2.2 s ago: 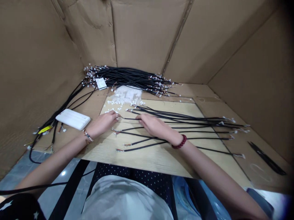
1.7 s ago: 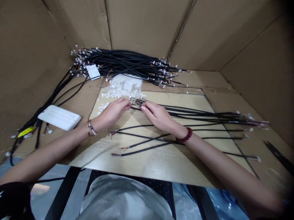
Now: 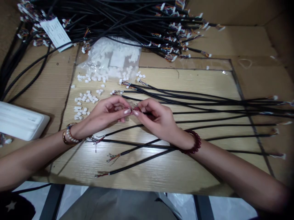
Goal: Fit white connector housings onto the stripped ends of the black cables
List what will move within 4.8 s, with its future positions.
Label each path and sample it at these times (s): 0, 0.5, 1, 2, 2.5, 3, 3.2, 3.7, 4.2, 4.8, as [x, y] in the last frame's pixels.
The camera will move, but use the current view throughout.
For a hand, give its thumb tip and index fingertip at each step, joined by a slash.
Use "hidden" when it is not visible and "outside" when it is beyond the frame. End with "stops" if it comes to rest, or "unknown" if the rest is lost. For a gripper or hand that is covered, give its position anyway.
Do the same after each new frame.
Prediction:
small white connector housing: [130, 111] [132, 114] [127, 105] [128, 108] [129, 109] [129, 111] [129, 112] [129, 114] [129, 113] [127, 115]
black cable with stripped end: [202, 112] [202, 112] [203, 113] [201, 113] [200, 113] [198, 114] [197, 114] [195, 113] [197, 114] [200, 115]
left hand: [134, 111]/[129, 110] [136, 116]/[128, 117] [132, 106]/[130, 103] [131, 106]/[129, 103] [130, 106]/[130, 105] [130, 107]/[131, 106] [131, 109]/[132, 108] [132, 110]/[131, 110] [126, 113]/[131, 115] [123, 114]/[129, 114]
right hand: [133, 112]/[138, 112] [136, 110]/[141, 115] [137, 109]/[144, 115] [136, 111]/[143, 117] [134, 113]/[140, 118] [133, 114]/[140, 118] [133, 115]/[139, 118] [131, 117]/[137, 120] [130, 116]/[136, 119] [130, 118]/[134, 116]

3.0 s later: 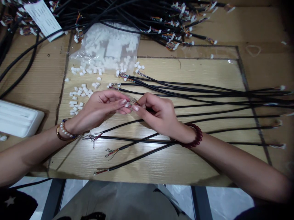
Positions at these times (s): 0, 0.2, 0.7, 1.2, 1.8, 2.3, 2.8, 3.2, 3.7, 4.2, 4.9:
small white connector housing: [127, 104] [127, 106] [127, 108] [127, 107] [125, 109] [127, 107] [127, 108] [127, 107] [127, 106] [125, 111] [125, 110]
black cable with stripped end: [202, 105] [201, 105] [198, 105] [200, 106] [204, 107] [204, 106] [201, 106] [198, 107] [196, 109] stops
left hand: [128, 100]/[129, 99] [129, 102]/[130, 102] [130, 104]/[130, 103] [124, 107]/[129, 108] [121, 108]/[128, 108] [128, 107]/[130, 102] [136, 117]/[127, 109] [137, 112]/[128, 108] [136, 110]/[126, 109] [131, 105]/[128, 101] [123, 107]/[127, 110]
right hand: [131, 108]/[139, 111] [131, 108]/[137, 112] [129, 110]/[136, 114] [128, 110]/[135, 113] [128, 111]/[132, 110] [130, 111]/[131, 108] [130, 109]/[131, 107] [130, 109]/[131, 106] [125, 105]/[135, 108] [128, 110]/[135, 110] [128, 113]/[130, 111]

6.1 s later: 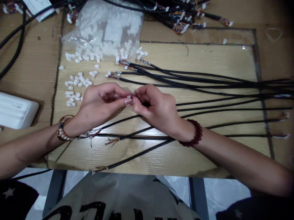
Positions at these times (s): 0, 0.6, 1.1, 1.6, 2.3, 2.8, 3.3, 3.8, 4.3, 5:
small white connector housing: [129, 97] [128, 100] [127, 99] [128, 98] [127, 98] [128, 97] [128, 97] [130, 100] [129, 106] [128, 104]
left hand: [141, 100]/[129, 97] [134, 106]/[126, 89] [132, 104]/[126, 88] [134, 104]/[127, 88] [136, 100]/[126, 87] [134, 102]/[129, 96] [136, 105]/[127, 98] [134, 102]/[128, 106] [129, 102]/[132, 103] [122, 101]/[126, 108]
right hand: [131, 99]/[134, 97] [131, 100]/[132, 97] [131, 99]/[132, 99] [131, 99]/[133, 98] [127, 96]/[148, 99] [130, 99]/[134, 97] [132, 100]/[133, 100] [132, 96]/[140, 101] [128, 107]/[136, 105] [129, 106]/[132, 105]

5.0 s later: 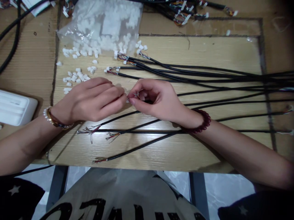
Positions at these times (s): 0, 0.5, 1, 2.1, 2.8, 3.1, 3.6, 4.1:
small white connector housing: [127, 100] [128, 99] [128, 97] [128, 94] [129, 97] [130, 99] [132, 102] [133, 106]
black cable with stripped end: [202, 91] [201, 92] [200, 90] [197, 95] [198, 95] [199, 95] [201, 94] [208, 95]
left hand: [121, 97]/[125, 104] [122, 99]/[124, 98] [125, 101]/[127, 101] [127, 93]/[128, 94] [131, 98]/[129, 97] [133, 99]/[129, 100] [134, 102]/[131, 105] [135, 106]/[132, 108]
right hand: [129, 101]/[132, 100] [132, 97]/[131, 98] [133, 103]/[128, 103] [121, 91]/[135, 98] [129, 100]/[137, 101] [128, 103]/[139, 105] [132, 107]/[144, 110] [136, 108]/[146, 114]

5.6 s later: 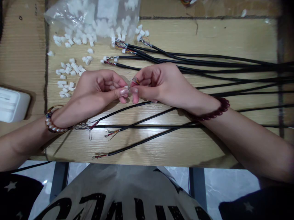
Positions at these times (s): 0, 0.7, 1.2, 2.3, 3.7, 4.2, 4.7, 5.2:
small white connector housing: [126, 88] [130, 95] [133, 97] [132, 95] [129, 90] [124, 81] [123, 80] [125, 83]
black cable with stripped end: [204, 87] [243, 89] [256, 88] [258, 90] [249, 92] [208, 88] [218, 88] [219, 89]
left hand: [136, 94]/[128, 90] [137, 95]/[129, 96] [140, 99]/[131, 99] [135, 96]/[133, 93] [130, 90]/[129, 90] [134, 82]/[127, 82] [133, 81]/[125, 83] [125, 85]/[125, 85]
right hand: [125, 93]/[132, 93] [128, 93]/[140, 106] [132, 98]/[141, 107] [132, 90]/[144, 107] [126, 93]/[139, 104] [128, 82]/[134, 66] [132, 88]/[128, 86] [127, 86]/[129, 89]

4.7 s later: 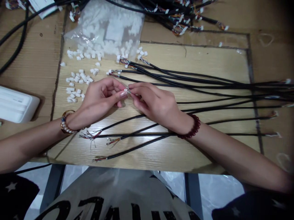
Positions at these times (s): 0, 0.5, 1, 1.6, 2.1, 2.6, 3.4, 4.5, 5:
black cable with stripped end: [200, 102] [201, 102] [201, 103] [200, 105] [205, 100] [207, 97] [206, 95] [203, 95] [202, 95]
left hand: [134, 92]/[127, 93] [127, 94]/[127, 94] [125, 96]/[126, 96] [122, 98]/[127, 100] [129, 100]/[128, 96] [138, 94]/[128, 93] [134, 93]/[127, 92] [131, 95]/[131, 92] [131, 93]/[130, 93]
right hand: [133, 98]/[129, 95] [129, 95]/[130, 98] [132, 98]/[128, 100] [133, 98]/[126, 96] [130, 91]/[131, 96] [133, 88]/[134, 91] [134, 86]/[138, 88] [132, 94]/[134, 100] [131, 96]/[135, 100]

